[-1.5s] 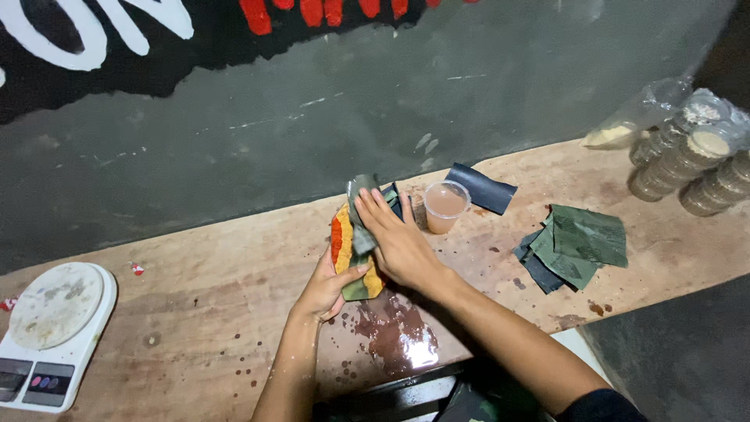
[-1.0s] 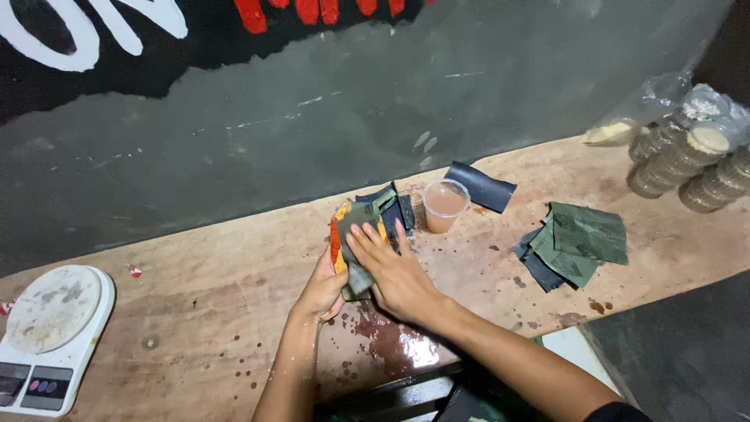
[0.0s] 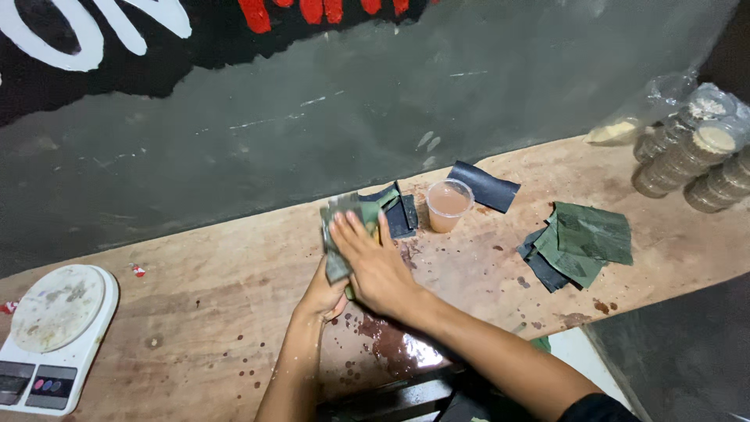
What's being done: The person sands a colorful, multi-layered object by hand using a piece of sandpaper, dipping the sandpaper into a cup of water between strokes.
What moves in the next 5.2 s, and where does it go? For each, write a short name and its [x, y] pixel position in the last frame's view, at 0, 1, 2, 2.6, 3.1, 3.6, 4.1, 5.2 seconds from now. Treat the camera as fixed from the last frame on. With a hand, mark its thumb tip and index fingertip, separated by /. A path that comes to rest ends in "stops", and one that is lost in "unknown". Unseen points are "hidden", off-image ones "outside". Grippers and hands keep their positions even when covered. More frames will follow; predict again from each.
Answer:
green, yellow and red layered object: [363, 240] [358, 251] [352, 249] [357, 245] [354, 254] [355, 246] [356, 245] [359, 257]
wet gray-green sandpaper piece: [340, 238] [377, 248] [363, 222] [341, 219] [345, 225] [372, 263] [371, 253] [352, 228]
left hand: [362, 277]/[353, 244] [368, 268]/[355, 228] [368, 268]/[353, 227] [364, 270]/[352, 240] [368, 269]/[353, 229] [369, 263]/[357, 223] [365, 265]/[350, 225] [369, 264]/[358, 232]
right hand: [359, 276]/[334, 231] [391, 275]/[372, 234] [387, 253]/[363, 210] [358, 251]/[333, 206] [353, 250]/[338, 210] [387, 290]/[365, 249] [385, 280]/[367, 239] [366, 249]/[348, 202]

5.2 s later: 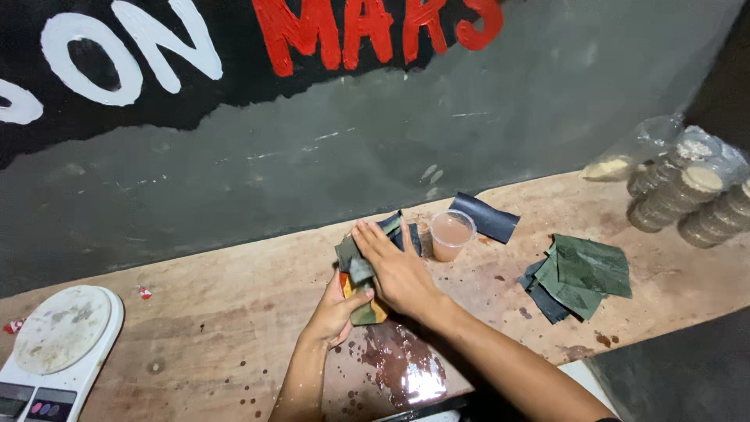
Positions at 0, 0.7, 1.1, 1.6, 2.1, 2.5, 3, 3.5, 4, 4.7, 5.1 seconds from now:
green, yellow and red layered object: [363, 285] [363, 269] [361, 276] [366, 260] [362, 266] [368, 262] [360, 278] [361, 278] [358, 274] [363, 262] [370, 260]
wet gray-green sandpaper piece: [357, 256] [356, 272] [374, 240] [346, 266] [342, 250] [346, 283] [354, 249] [365, 235] [378, 281] [350, 278] [342, 249]
right hand: [371, 277]/[355, 230] [370, 286]/[343, 262] [398, 260]/[369, 209] [365, 302]/[342, 261] [359, 285]/[338, 237] [371, 316]/[340, 277] [367, 283]/[354, 239] [386, 266]/[367, 223] [399, 310]/[379, 268] [368, 306]/[349, 266] [361, 285]/[341, 239]

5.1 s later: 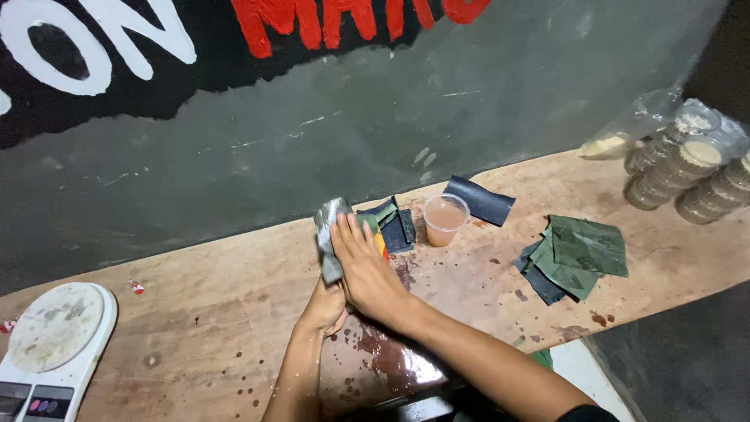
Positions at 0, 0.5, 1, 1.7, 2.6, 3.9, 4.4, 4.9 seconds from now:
green, yellow and red layered object: [363, 250] [361, 251] [356, 279] [354, 277] [350, 268] [342, 258] stops
wet gray-green sandpaper piece: [333, 240] [331, 275] [334, 233] [339, 225] [350, 241] [367, 256] [355, 253] [356, 253]
left hand: [365, 280]/[350, 243] [362, 288]/[347, 254] [374, 282]/[356, 247] [373, 284]/[354, 242] [367, 282]/[347, 237] [355, 292]/[341, 243] stops
right hand: [353, 276]/[331, 230] [354, 305]/[323, 272] [357, 263]/[327, 223] [361, 253]/[339, 213] [376, 267]/[355, 228] [385, 276]/[356, 248] [364, 273]/[340, 244] [371, 280]/[350, 243]

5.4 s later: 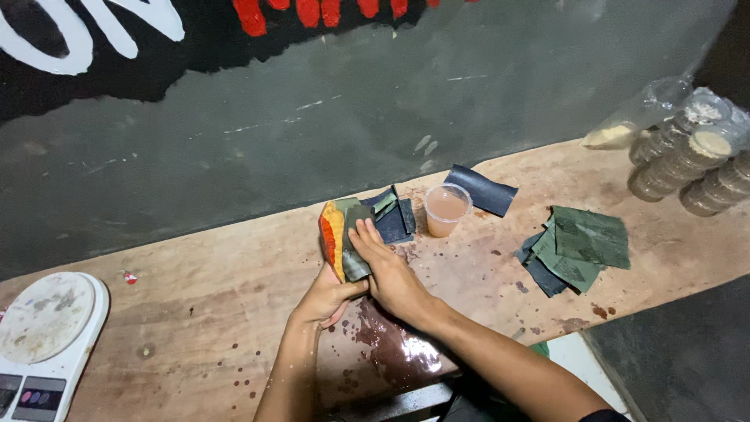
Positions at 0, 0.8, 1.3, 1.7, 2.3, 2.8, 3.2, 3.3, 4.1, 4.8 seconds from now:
green, yellow and red layered object: [342, 240] [351, 242] [350, 239] [348, 252] [352, 255] [356, 239] [359, 239] [356, 251] [349, 240] [355, 256]
wet gray-green sandpaper piece: [357, 241] [334, 228] [346, 272] [350, 226] [363, 235] [338, 273] [342, 256] [341, 239] [341, 257] [367, 215]
right hand: [377, 271]/[350, 233] [346, 248]/[325, 216] [365, 287]/[339, 265] [367, 240]/[344, 214] [388, 248]/[362, 221] [363, 285]/[330, 271] [363, 268]/[332, 248] [367, 250]/[338, 227] [366, 270]/[339, 251] [398, 236]/[364, 203]

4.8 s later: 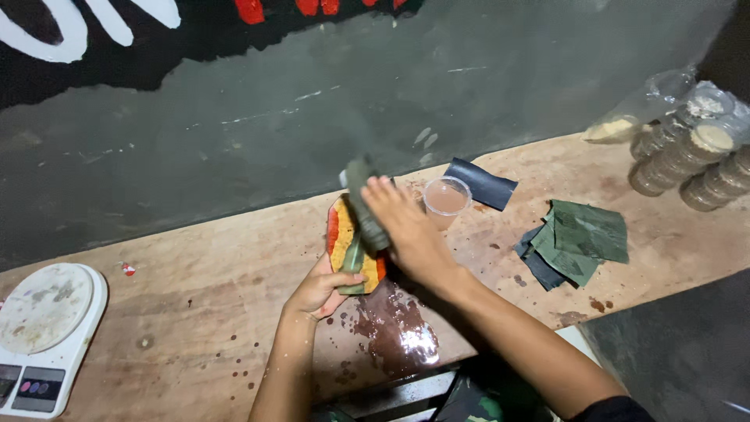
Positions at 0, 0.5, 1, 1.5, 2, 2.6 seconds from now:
wet gray-green sandpaper piece: [366, 205] [349, 238] [353, 244] [336, 243] [347, 212] [362, 214]
left hand: [368, 277]/[359, 218] [361, 276]/[353, 227] [360, 274]/[353, 222] [362, 281]/[358, 234] stops
right hand: [396, 227]/[363, 193] [380, 254]/[343, 239] [378, 263]/[345, 245] [352, 274]/[327, 246] [375, 236]/[342, 201] [398, 240]/[365, 207]

